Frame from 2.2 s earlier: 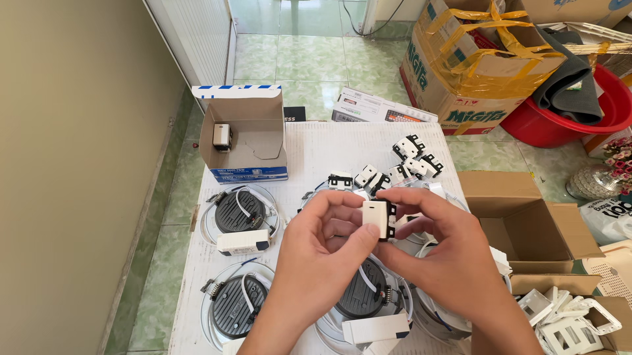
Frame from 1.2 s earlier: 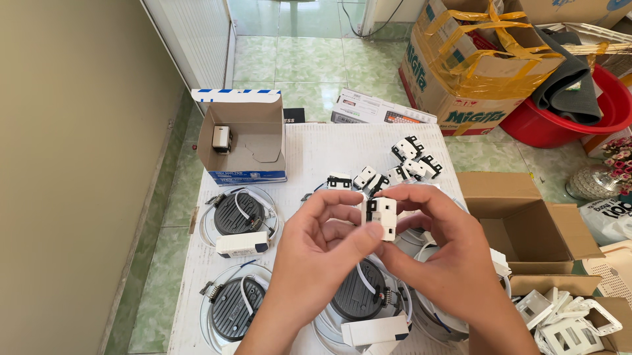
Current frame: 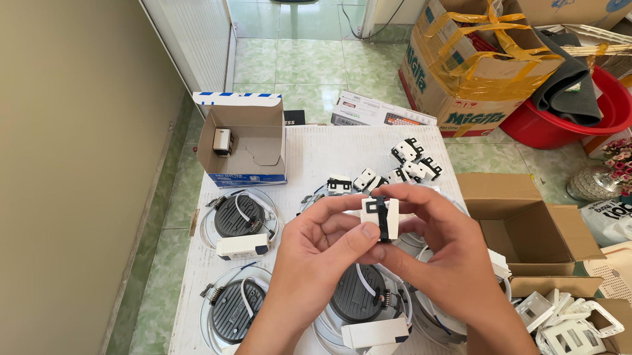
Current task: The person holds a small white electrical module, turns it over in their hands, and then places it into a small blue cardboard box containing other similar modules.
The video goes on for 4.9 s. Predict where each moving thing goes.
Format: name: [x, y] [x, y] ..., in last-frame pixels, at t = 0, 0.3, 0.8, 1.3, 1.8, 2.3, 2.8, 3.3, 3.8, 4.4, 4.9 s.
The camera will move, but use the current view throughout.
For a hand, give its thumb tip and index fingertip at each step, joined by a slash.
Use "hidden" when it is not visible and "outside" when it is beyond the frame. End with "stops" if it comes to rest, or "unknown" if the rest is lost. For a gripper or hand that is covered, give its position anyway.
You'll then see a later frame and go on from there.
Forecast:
white and black switch module: [380, 218] [382, 220] [378, 222] [367, 234] [370, 225] [359, 231] [339, 225] [249, 140] [253, 136] [244, 133] [236, 139]
left hand: [371, 229]/[368, 204] [370, 229]/[374, 206] [363, 220]/[368, 211] [357, 217]/[359, 226] [370, 233]/[361, 220] [354, 219]/[353, 225] [347, 235]/[331, 224] [213, 199]/[218, 211] [210, 198]/[213, 206] [225, 199]/[226, 207] [217, 199]/[222, 216]
right hand: [373, 249]/[383, 193] [374, 248]/[381, 198] [371, 249]/[380, 197] [367, 258]/[367, 209] [367, 249]/[369, 205] [364, 255]/[357, 209] [354, 250]/[341, 210] [256, 154]/[260, 146] [264, 148]/[269, 139] [246, 146]/[260, 142] [364, 155]/[369, 144]

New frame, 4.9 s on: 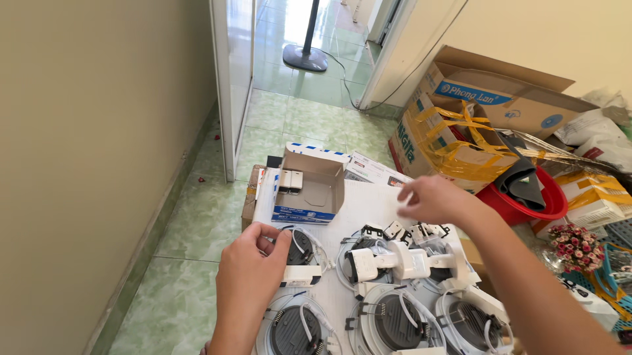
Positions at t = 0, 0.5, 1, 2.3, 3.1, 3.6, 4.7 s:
white and black switch module: [393, 231] [396, 222] [418, 261] [427, 259] [421, 264] [424, 267] [426, 267]
left hand: [285, 233]/[283, 249] [325, 236]/[316, 259] [418, 282]/[408, 253] [429, 278]/[414, 250] [423, 274]/[414, 252] [431, 284]/[422, 256] [428, 283]/[416, 251]
right hand: [397, 213]/[397, 204] [387, 229]/[388, 217] [416, 285]/[408, 245] [426, 277]/[418, 242] [420, 286]/[417, 252] [426, 277]/[410, 258] [426, 282]/[421, 255]

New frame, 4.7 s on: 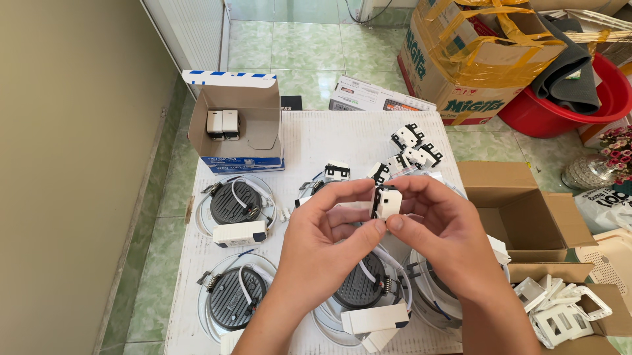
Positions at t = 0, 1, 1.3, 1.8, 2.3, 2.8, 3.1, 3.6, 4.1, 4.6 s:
left hand: [383, 224]/[374, 185] [389, 232]/[380, 192] [376, 219]/[371, 181] [378, 221]/[372, 193] [378, 219]/[368, 189] [370, 215]/[367, 188] [368, 211]/[364, 195] [376, 225]/[363, 191] [371, 221]/[369, 199] [369, 215]/[360, 193]
right hand: [390, 221]/[387, 188] [394, 221]/[389, 195] [385, 232]/[392, 185] [374, 231]/[382, 184] [373, 228]/[381, 185] [373, 234]/[383, 185] [371, 233]/[390, 190] [373, 233]/[379, 184] [369, 236]/[383, 189] [368, 236]/[382, 180]

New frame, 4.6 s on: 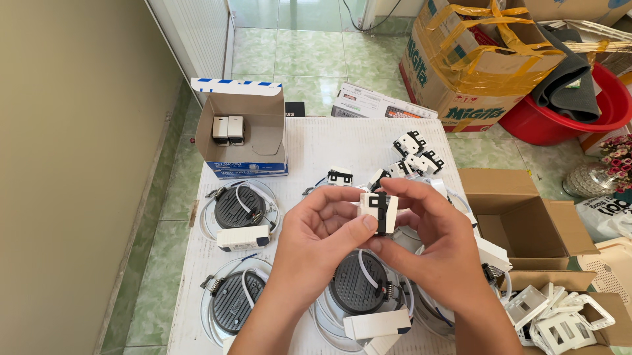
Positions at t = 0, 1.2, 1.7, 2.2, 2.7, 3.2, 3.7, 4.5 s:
white and black switch module: [379, 213] [374, 221] [368, 226] [370, 220] [366, 217] [311, 207] [263, 125] [247, 129]
left hand: [371, 221]/[362, 199] [367, 210]/[367, 209] [360, 210]/[363, 217] [366, 211]/[363, 212] [367, 223]/[360, 211] [283, 191]/[289, 206] [194, 187]/[202, 195] [209, 189]/[212, 194]
right hand: [370, 241]/[384, 186] [375, 243]/[372, 201] [369, 249]/[365, 204] [367, 241]/[369, 198] [368, 239]/[364, 196] [322, 231]/[321, 194] [276, 139]/[278, 131] [284, 108]/[290, 113]

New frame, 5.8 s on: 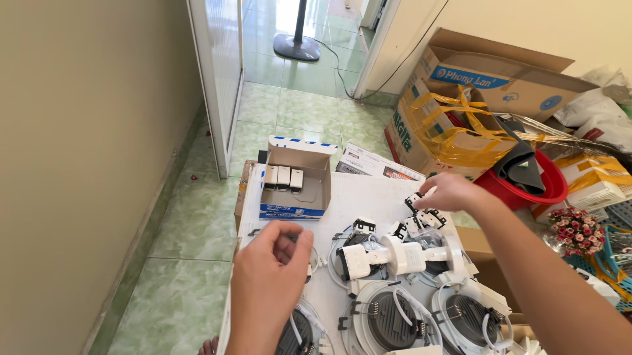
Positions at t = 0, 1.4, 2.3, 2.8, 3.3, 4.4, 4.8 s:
white and black switch module: [416, 202] [422, 267] [425, 259] [420, 263] [419, 268] [412, 262] [421, 265]
left hand: [308, 234]/[306, 244] [420, 289]/[416, 247] [417, 270]/[409, 242] [426, 282]/[412, 248] [424, 288]/[422, 253] [417, 281]/[403, 246] [423, 287]/[410, 248]
right hand: [412, 205]/[418, 194] [418, 288]/[406, 245] [414, 283]/[416, 246] [412, 285]/[411, 248] [420, 279]/[408, 259] [420, 274]/[407, 251] [421, 281]/[414, 252]

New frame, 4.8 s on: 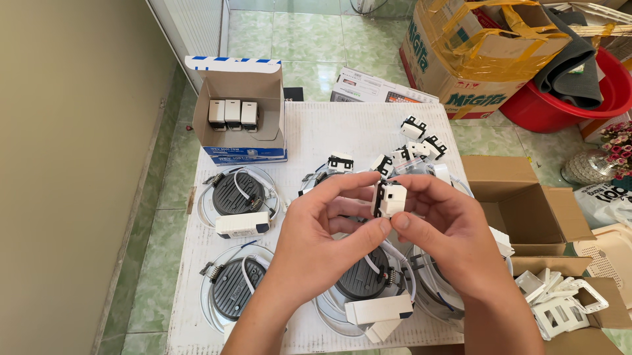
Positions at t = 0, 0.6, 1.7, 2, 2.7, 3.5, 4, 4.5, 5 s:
left hand: [388, 225]/[379, 180] [381, 214]/[375, 185] [386, 222]/[380, 185] [379, 215]/[371, 199] [377, 213]/[369, 187] [382, 219]/[366, 184] [378, 216]/[369, 201] [376, 216]/[364, 194] [372, 211]/[373, 201]
right hand: [397, 217]/[393, 185] [406, 215]/[383, 186] [376, 240]/[384, 186] [376, 237]/[388, 190] [376, 235]/[386, 186] [375, 230]/[387, 176] [372, 231]/[384, 186] [372, 234]/[385, 174] [374, 235]/[382, 187]

